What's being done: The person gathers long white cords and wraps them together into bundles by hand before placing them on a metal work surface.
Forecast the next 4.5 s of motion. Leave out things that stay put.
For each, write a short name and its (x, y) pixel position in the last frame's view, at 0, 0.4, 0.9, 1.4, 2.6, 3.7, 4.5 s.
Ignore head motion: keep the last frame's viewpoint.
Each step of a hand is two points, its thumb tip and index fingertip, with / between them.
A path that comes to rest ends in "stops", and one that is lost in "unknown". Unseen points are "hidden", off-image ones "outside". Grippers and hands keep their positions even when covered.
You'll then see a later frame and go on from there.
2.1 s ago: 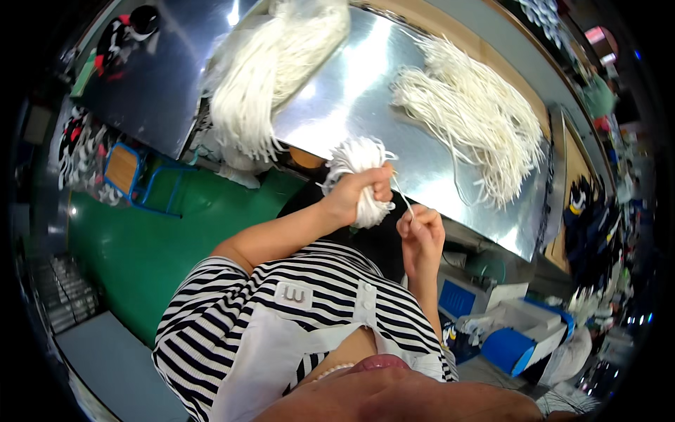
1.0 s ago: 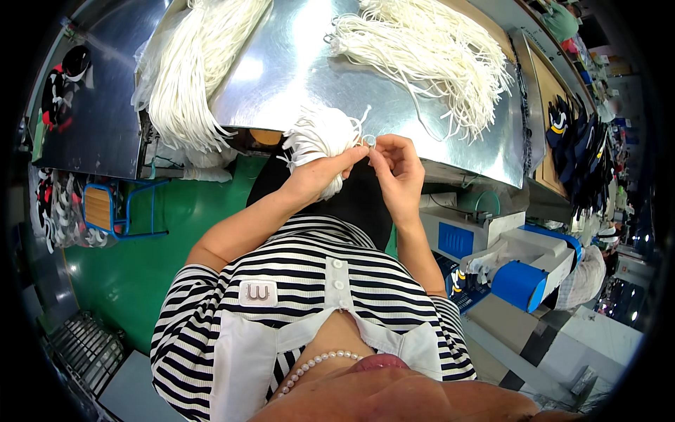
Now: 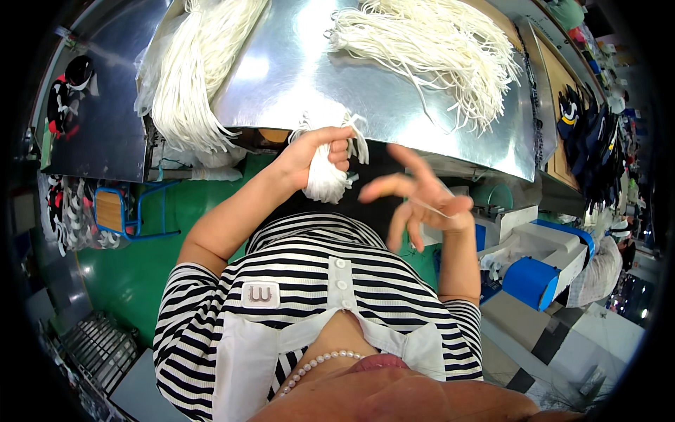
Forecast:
bundle of white cords: (326, 169) (339, 207) (331, 213) (371, 173) (420, 158) (413, 135) (380, 166)
thin rubber band: (432, 208) (381, 201) (359, 211) (395, 166) (410, 163) (371, 155) (356, 158)
left hand: (348, 131)/(350, 137) (373, 233)/(364, 231) (335, 245)/(329, 241) (364, 193)/(377, 160) (422, 185)/(434, 130) (378, 104)/(388, 79) (359, 178)/(379, 155)
right hand: (474, 201)/(387, 149) (366, 216)/(351, 189) (345, 236)/(338, 203) (402, 190)/(396, 170) (422, 165)/(426, 146) (364, 177)/(338, 198) (366, 175)/(384, 136)

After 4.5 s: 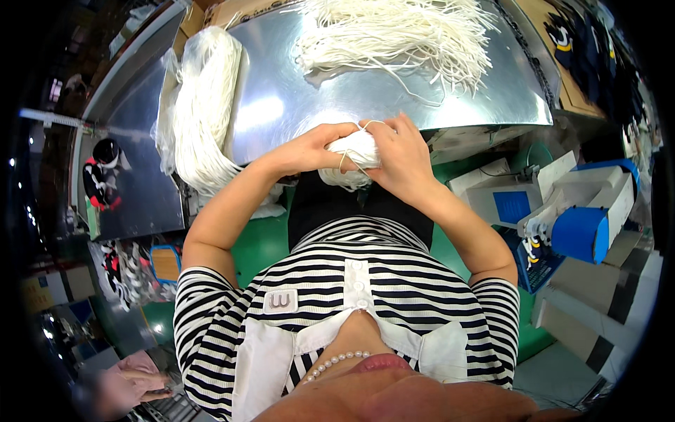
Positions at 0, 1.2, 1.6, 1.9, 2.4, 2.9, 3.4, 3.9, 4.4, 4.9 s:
bundle of white cords: (351, 153) (211, 171) (157, 145) (202, 135) (179, 126) stops
bundle of white cords: (380, 51) (380, 51) (380, 51) (379, 39) (462, 15) (581, 150) (607, 139) (569, 168) (475, 99) (373, 11)
thin rubber band: (355, 158) (284, 136) (111, 93) (136, 84) (175, 75) hidden hidden hidden hidden hidden
left hand: (351, 173)/(368, 147) (256, 180)/(246, 137) (119, 98)/(117, 96) (216, 79)/(202, 71) (278, 61)/(278, 41) (371, 69)/(381, 55) (403, 76)/(416, 65) (484, 113)/(509, 63) (577, 77)/(567, 66) unknown
right hand: (364, 169)/(363, 128) (353, 140)/(344, 97) (321, 104)/(314, 85) (324, 72)/(313, 55) outside unknown

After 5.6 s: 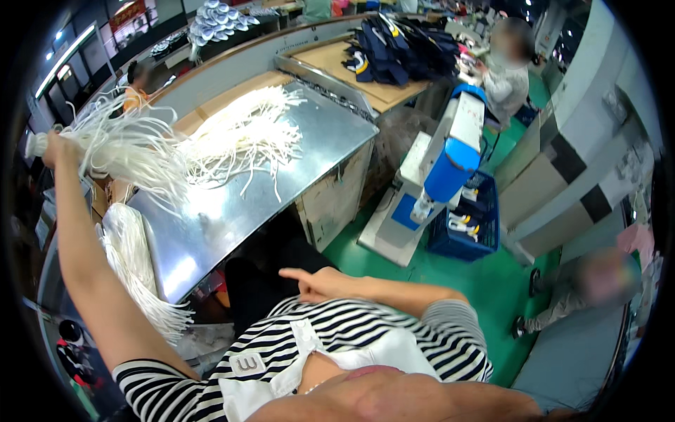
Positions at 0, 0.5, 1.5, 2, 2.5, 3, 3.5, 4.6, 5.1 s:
bundle of white cords: (116, 148) (132, 181) (127, 219) (94, 262) (103, 230) (98, 240) (115, 164) (162, 245) (191, 292)
thin rubber band: (36, 145) (46, 148) (87, 162) (34, 262) (41, 207) (41, 202) (36, 125) (129, 174) (176, 261)
left hand: (58, 127)/(62, 133) (87, 46)/(89, 54) (112, 167)/(113, 172) (44, 243)/(49, 250) (62, 194)/(65, 205) (60, 188)/(63, 196) (67, 122)/(69, 123) (155, 203)/(161, 192) (197, 281)/(195, 276)
right hand: (301, 297)/(281, 273) (183, 252)/(170, 237) (247, 218)/(243, 227) (290, 244)/(297, 249) (267, 215)/(257, 222) (268, 244)/(263, 248) (197, 272)/(177, 255) (213, 207)/(212, 213) (241, 227)/(246, 235)

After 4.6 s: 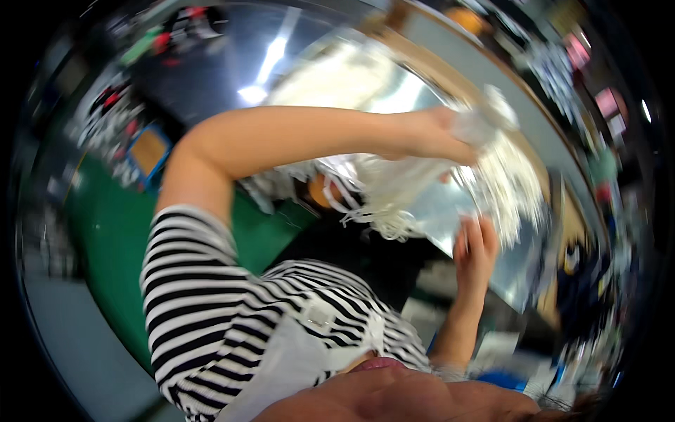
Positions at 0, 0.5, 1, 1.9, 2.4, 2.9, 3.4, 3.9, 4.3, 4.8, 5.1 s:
bundle of white cords: (417, 169) (370, 224) (418, 241) hidden hidden hidden (457, 94) (514, 184) (527, 211) (492, 248) (497, 241)
thin rubber band: (493, 114) (398, 187) (439, 225) hidden hidden hidden hidden hidden (607, 36) (607, 88) (603, 64)
left hand: (478, 167)/(478, 158) (390, 225)/(386, 212) (434, 258)/(433, 253) unknown
right hand: (469, 220)/(461, 218) (454, 254)/(443, 257) (462, 251)/(445, 235) (362, 228)/(369, 217) (475, 209)/(489, 200) (393, 228)/(398, 212) (426, 246)/(428, 242) (394, 239)/(419, 217) (404, 273)/(409, 264) (362, 269)/(370, 260) (453, 267)/(460, 261)

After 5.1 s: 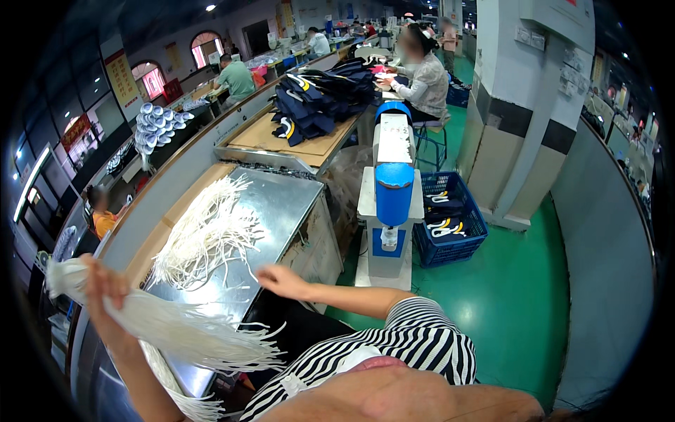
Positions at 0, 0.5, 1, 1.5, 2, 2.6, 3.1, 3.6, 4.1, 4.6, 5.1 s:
bundle of white cords: (163, 322) (153, 301) (152, 312) (161, 317) (187, 337) (215, 308) (209, 319) (138, 288) (134, 302) (123, 329) (138, 329)
thin rubber band: (57, 277) (70, 272) (53, 279) (59, 299) (148, 296) (191, 292) (183, 290) (68, 273) (65, 282) hidden (43, 292)
left hand: (92, 269)/(95, 259) (91, 253)/(98, 262) (71, 258)/(77, 263) (77, 276)/(84, 277) (161, 292)/(153, 285) (209, 335)/(181, 284) (224, 322)/(223, 301) (100, 264)/(104, 265) (101, 271)/(103, 269) (53, 304)/(59, 312) (78, 286)/(82, 293)
right hand: (263, 293)/(259, 286) (258, 358)/(230, 339) (287, 332)/(271, 326) (261, 359)/(240, 346) (248, 287)/(239, 267) (201, 297)/(175, 278) (195, 294)/(169, 269) (256, 359)/(231, 348) (219, 325)/(204, 304) (279, 359)/(261, 353) (226, 374)/(201, 355)

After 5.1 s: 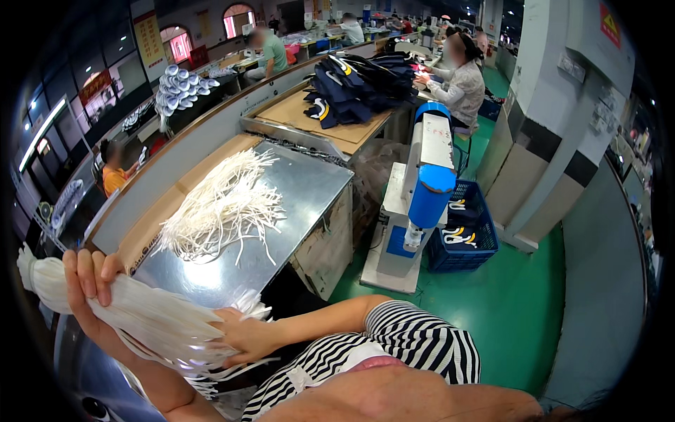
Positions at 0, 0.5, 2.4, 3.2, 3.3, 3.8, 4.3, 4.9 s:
bundle of white cords: (142, 314) (168, 327) (148, 338) (263, 344) (267, 347) (286, 352) (286, 360) (256, 350)
thin rubber band: (32, 273) (36, 291) (47, 315) (259, 312) (269, 321) (295, 329) (286, 260) (308, 202)
left hand: (75, 266)/(79, 275) (82, 266)/(91, 284) (80, 304)/(89, 316) (285, 333)/(287, 334) (295, 338)/(297, 337) (324, 336)/(326, 334) (317, 360)/(324, 353) (280, 341)/(282, 340)
right hand: (231, 363)/(206, 342) (272, 261)/(270, 249) (268, 357)/(250, 352) (265, 310)/(260, 308) (271, 316)/(267, 315) (291, 325)/(296, 324) (286, 261)/(287, 257) (311, 191)/(307, 191)

